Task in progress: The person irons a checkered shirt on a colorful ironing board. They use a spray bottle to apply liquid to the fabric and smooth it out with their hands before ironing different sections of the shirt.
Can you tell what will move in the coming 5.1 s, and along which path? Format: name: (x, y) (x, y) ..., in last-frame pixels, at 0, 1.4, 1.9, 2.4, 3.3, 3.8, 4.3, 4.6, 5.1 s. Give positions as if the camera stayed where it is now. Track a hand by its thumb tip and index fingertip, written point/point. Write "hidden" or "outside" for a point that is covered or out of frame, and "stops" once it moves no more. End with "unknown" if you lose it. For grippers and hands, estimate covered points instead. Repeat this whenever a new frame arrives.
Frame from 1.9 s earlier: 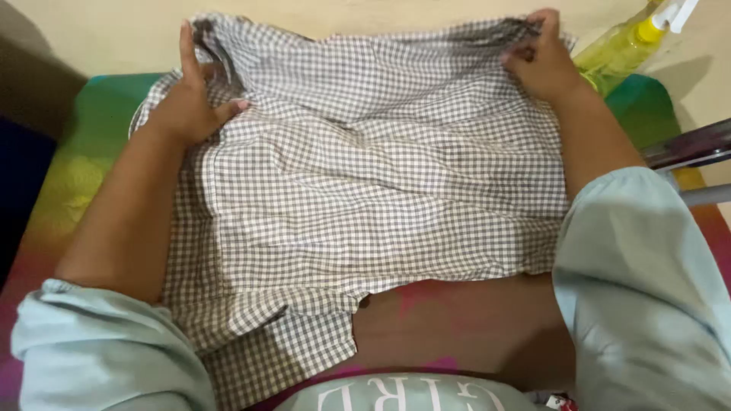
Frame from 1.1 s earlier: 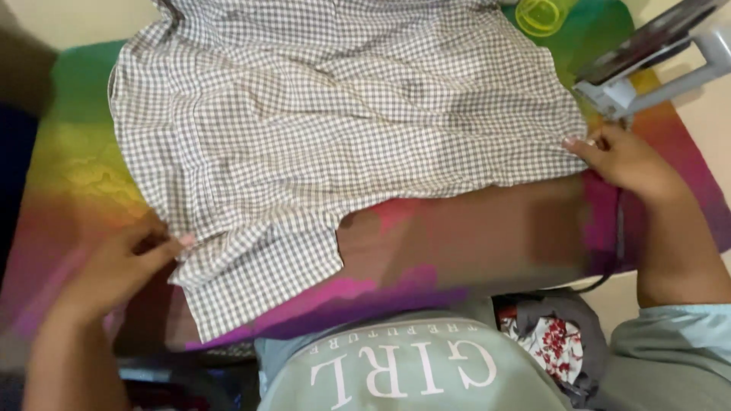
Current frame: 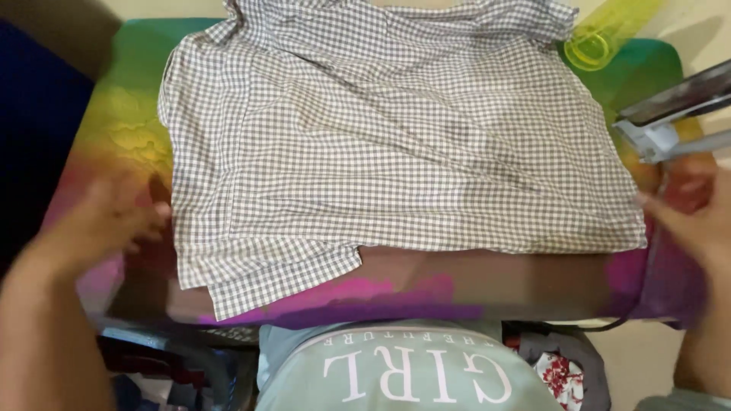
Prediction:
grey and white checkered shirt: (388, 137) (368, 144) (369, 136) (381, 138) (378, 146) (385, 149) (354, 145) (351, 119) (351, 127)
silver and grey clothes iron: (680, 114) (680, 114) (680, 114) (680, 114) (680, 114) (530, 94) (423, 80) (207, 195) (168, 201)
left hand: (166, 210)/(146, 193) (157, 97)/(99, 112) (181, 178)/(165, 202) (195, 226)/(187, 188) (182, 231)/(181, 226) (152, 129)/(129, 145) (162, 121)/(146, 150) (168, 127)/(150, 146) (165, 130)/(151, 147)
right hand: (641, 198)/(685, 173) (534, 65)/(556, 52) (592, 177)/(621, 159) (613, 201)/(639, 185) (554, 223)/(567, 181) unknown

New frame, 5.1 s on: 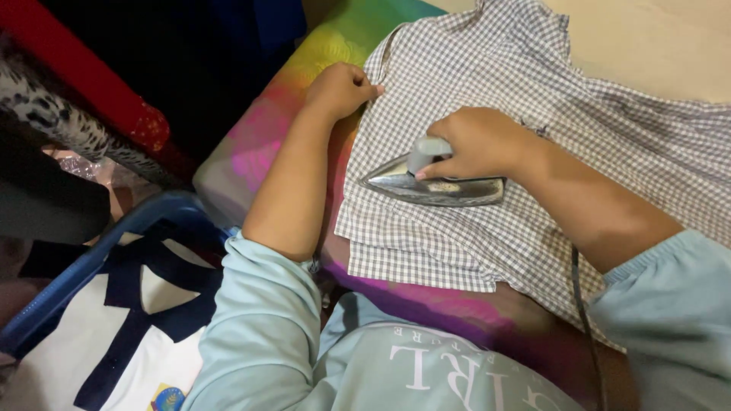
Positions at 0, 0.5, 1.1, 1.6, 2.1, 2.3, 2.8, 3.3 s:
grey and white checkered shirt: (548, 160) (547, 159) (547, 154) (546, 152) (548, 151) (547, 154) (560, 176) (570, 185)
silver and grey clothes iron: (440, 180) (427, 187) (436, 177) (439, 162) (430, 184) (443, 175) (478, 222) (529, 236)
left hand: (384, 91)/(365, 100) (384, 89)/(362, 100) (381, 88)/(363, 97) (374, 76)/(358, 73) (369, 73)/(359, 66) (369, 70)/(360, 64) (388, 120)/(366, 109) (391, 113)/(364, 108)
right hand: (420, 173)/(437, 155) (404, 182)/(419, 164) (416, 169)/(427, 150) (417, 160)/(425, 141) (406, 182)/(413, 161) (416, 166)/(435, 146) (451, 210)/(474, 193) (497, 222)/(511, 206)

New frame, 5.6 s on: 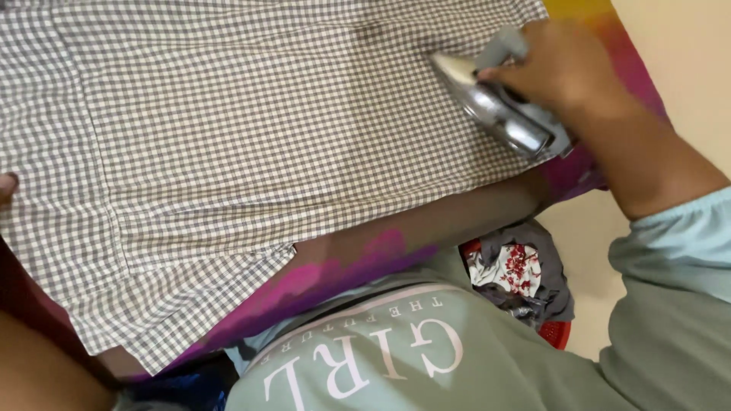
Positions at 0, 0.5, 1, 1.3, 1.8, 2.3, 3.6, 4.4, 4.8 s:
grey and white checkered shirt: hidden hidden (274, 114) (278, 113) (261, 118) (267, 114) (282, 117) (273, 113) (247, 113)
silver and grey clothes iron: (500, 105) (527, 115) (559, 113) (451, 132) (463, 71) (527, 74) (453, 110) (349, 159) (309, 94)
right hand: (480, 79)/(525, 64) (513, 107)/(519, 92) (552, 114)/(584, 100) (433, 137)/(470, 108) (428, 43)/(478, 25) (507, 53)/(543, 35) (438, 110)/(461, 88) (334, 163)/(356, 136) (270, 94)/(298, 53)

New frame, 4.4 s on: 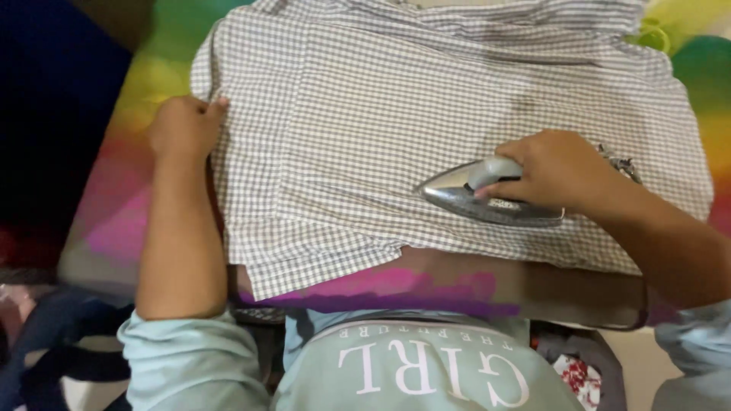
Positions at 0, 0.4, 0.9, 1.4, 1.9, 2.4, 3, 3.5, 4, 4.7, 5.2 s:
grey and white checkered shirt: (434, 137) (413, 132) (414, 122) (413, 124) (414, 124) (413, 123) (422, 122) (454, 130) stops
silver and grey clothes iron: (491, 196) (475, 132) (404, 102) (331, 104) (302, 90) (288, 95) (392, 92) (460, 122) (561, 110) (660, 123) (714, 145)
left hand: (225, 101)/(206, 121) (228, 102)/(193, 119) (204, 78)/(188, 84) (204, 71)/(196, 74) (203, 65)/(184, 62) (212, 68)/(184, 62) (214, 78)/(190, 63) (330, 121)/(317, 71) (339, 122)/(327, 74) stops
right hand: (478, 195)/(503, 179) (446, 121)/(477, 97) (377, 86)/(418, 69) (301, 94)/(335, 72) (267, 78)/(302, 57) (253, 88)/(283, 58) (359, 69)/(396, 49) (435, 92)/(473, 63) (542, 75)/(589, 64) (653, 82)/(709, 89) (710, 106)/outside

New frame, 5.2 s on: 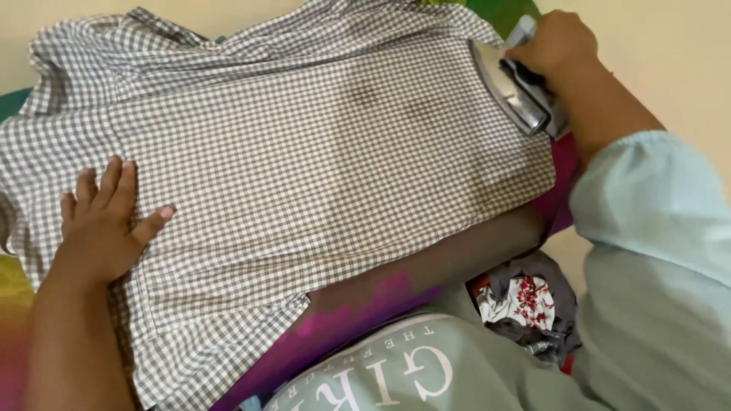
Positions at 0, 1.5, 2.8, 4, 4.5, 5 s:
silver and grey clothes iron: (516, 86) hidden (483, 201) (244, 260) (344, 186) (425, 169)
left hand: (166, 207)/(125, 162) (170, 205)/(131, 160) (167, 205)/(128, 160) (146, 215)/(102, 162) (151, 213)/(106, 159) (152, 211)/(112, 157)

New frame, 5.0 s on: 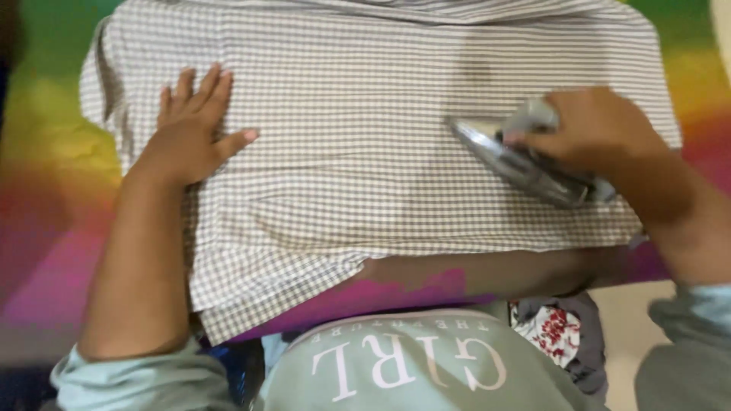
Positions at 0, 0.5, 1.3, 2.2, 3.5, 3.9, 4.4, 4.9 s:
silver and grey clothes iron: (528, 160) (566, 148) (643, 118) (684, 97) (637, 196) (515, 184) (626, 110) (595, 97)
left hand: (252, 134)/(227, 74) (257, 135)/(229, 80) (254, 145)/(232, 84) (258, 139)/(236, 79) (259, 140)/(233, 81) (266, 136)/(238, 83) stops
right hand: (506, 142)/(551, 132) (550, 122)/(588, 120) (641, 87)/(689, 90) (679, 68)/(713, 55) (639, 203)/(670, 192) (507, 195)/(530, 172) (612, 68)/(662, 70) (578, 63)/(623, 57)

